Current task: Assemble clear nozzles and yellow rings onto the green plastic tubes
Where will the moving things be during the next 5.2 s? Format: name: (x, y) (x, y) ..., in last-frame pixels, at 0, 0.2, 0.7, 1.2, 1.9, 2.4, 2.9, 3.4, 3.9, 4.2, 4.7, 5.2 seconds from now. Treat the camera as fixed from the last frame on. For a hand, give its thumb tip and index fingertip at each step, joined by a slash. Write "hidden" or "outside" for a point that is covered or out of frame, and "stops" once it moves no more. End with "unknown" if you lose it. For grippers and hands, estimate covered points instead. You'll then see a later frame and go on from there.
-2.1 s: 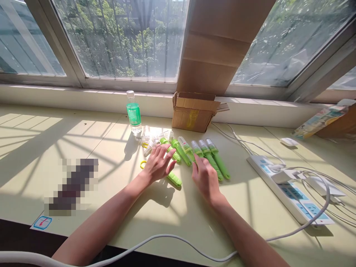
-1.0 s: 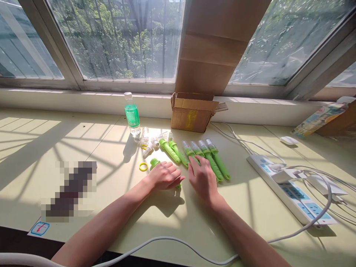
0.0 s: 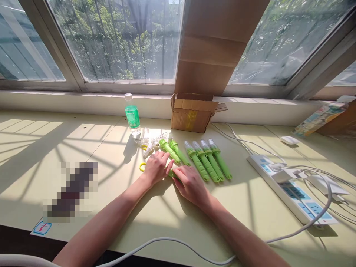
green plastic tube: (170, 174) (170, 174) (171, 171) (176, 163) (177, 162) (175, 163) (176, 163) (177, 161) (176, 162) (178, 161) stops
yellow ring: hidden hidden hidden (162, 169) (159, 158) (157, 151) (158, 150) (159, 149) (159, 149) (162, 151) stops
left hand: (171, 161)/(169, 159) (171, 160)/(164, 159) (165, 158)/(155, 158) (159, 162)/(153, 161) (160, 159)/(160, 160) (157, 153)/(158, 152) (157, 152)/(159, 150) (156, 152)/(156, 151) (157, 153)/(158, 150) (161, 157)/(163, 153) stops
right hand: (176, 178)/(173, 176) (176, 179)/(174, 178) (180, 178)/(177, 173) (183, 173)/(181, 166) (183, 172)/(182, 165) (183, 173)/(180, 166) (183, 173)/(181, 166) (184, 172)/(182, 164) stops

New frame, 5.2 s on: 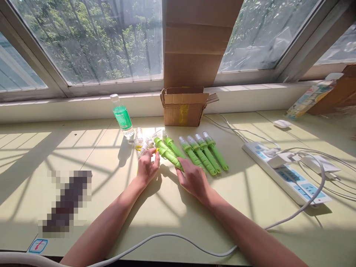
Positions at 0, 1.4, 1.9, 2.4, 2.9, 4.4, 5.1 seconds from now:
green plastic tube: (173, 159) (173, 158) (177, 160) (177, 161) (177, 161) (176, 166) (178, 167)
yellow ring: (157, 151) (157, 150) (161, 151) (162, 150) (162, 154) (162, 158) (163, 159)
left hand: (157, 154)/(157, 151) (157, 153)/(158, 150) (161, 155)/(162, 151) (161, 155)/(161, 152) (165, 158)/(161, 154) (163, 164)/(161, 163) (165, 165)/(161, 164)
right hand: (179, 168)/(176, 160) (181, 166)/(178, 158) (186, 169)/(182, 160) (186, 170)/(181, 162) (187, 168)/(178, 159) (179, 170)/(174, 162) (181, 170)/(176, 162)

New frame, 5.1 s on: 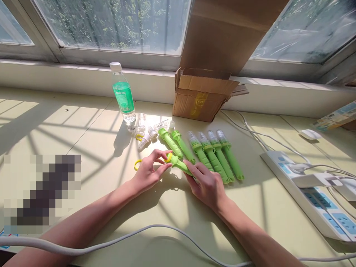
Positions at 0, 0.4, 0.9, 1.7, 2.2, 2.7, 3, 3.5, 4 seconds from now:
left hand: (171, 165)/(166, 163) (173, 172)/(168, 163) stops
right hand: (188, 172)/(184, 162) (188, 174)/(183, 162) (187, 176)/(182, 164) (184, 179)/(180, 167) (184, 177)/(179, 169) (184, 177)/(179, 168) (184, 176)/(179, 173) (186, 176)/(183, 184) (183, 177)/(183, 176)

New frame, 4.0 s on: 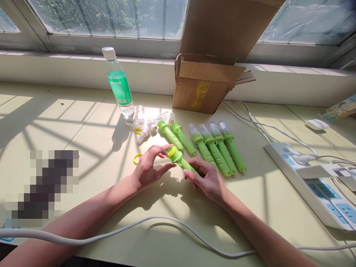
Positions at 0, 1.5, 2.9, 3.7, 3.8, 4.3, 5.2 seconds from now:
right hand: (184, 171)/(183, 170) (183, 170)/(184, 166) (183, 171)/(181, 169) (186, 169)/(187, 179) (183, 172)/(184, 171) stops

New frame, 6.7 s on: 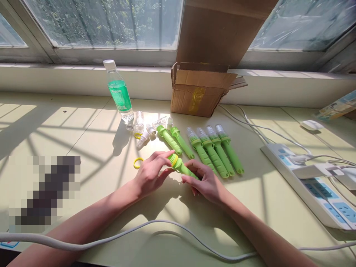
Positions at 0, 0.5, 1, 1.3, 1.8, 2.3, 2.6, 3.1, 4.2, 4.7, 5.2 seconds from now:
right hand: (182, 176)/(184, 175) (180, 177)/(183, 173) (182, 174)/(181, 176) (181, 176)/(183, 175) (181, 177)/(183, 172) (182, 174)/(183, 179) (181, 175)/(184, 176) (179, 179)/(185, 174) (183, 173)/(185, 183) (184, 171)/(183, 181) (180, 177)/(184, 180)

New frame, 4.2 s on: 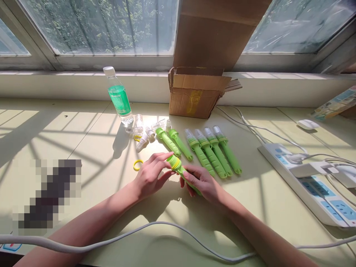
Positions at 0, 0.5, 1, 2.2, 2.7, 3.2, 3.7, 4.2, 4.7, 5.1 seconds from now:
yellow ring: (176, 164) (176, 164) (177, 166) (177, 167) (179, 166) (180, 166) (178, 167) (177, 166) (184, 154) (184, 154)
left hand: (172, 172)/(173, 170) (172, 172)/(174, 170) (170, 171)/(173, 171) (174, 174)/(174, 171) (173, 173)/(174, 171) (174, 173)/(175, 171) (174, 174)/(174, 173) (173, 173)/(174, 170) (169, 165)/(167, 144) (165, 160)/(161, 140)
right hand: (182, 174)/(183, 184) (183, 172)/(182, 181) (179, 178)/(182, 181) (179, 179)/(183, 181) (179, 181)/(183, 178) (183, 172)/(182, 180) (184, 171)/(183, 184) (183, 173)/(184, 177) (192, 161)/(183, 172) (192, 161)/(184, 172)

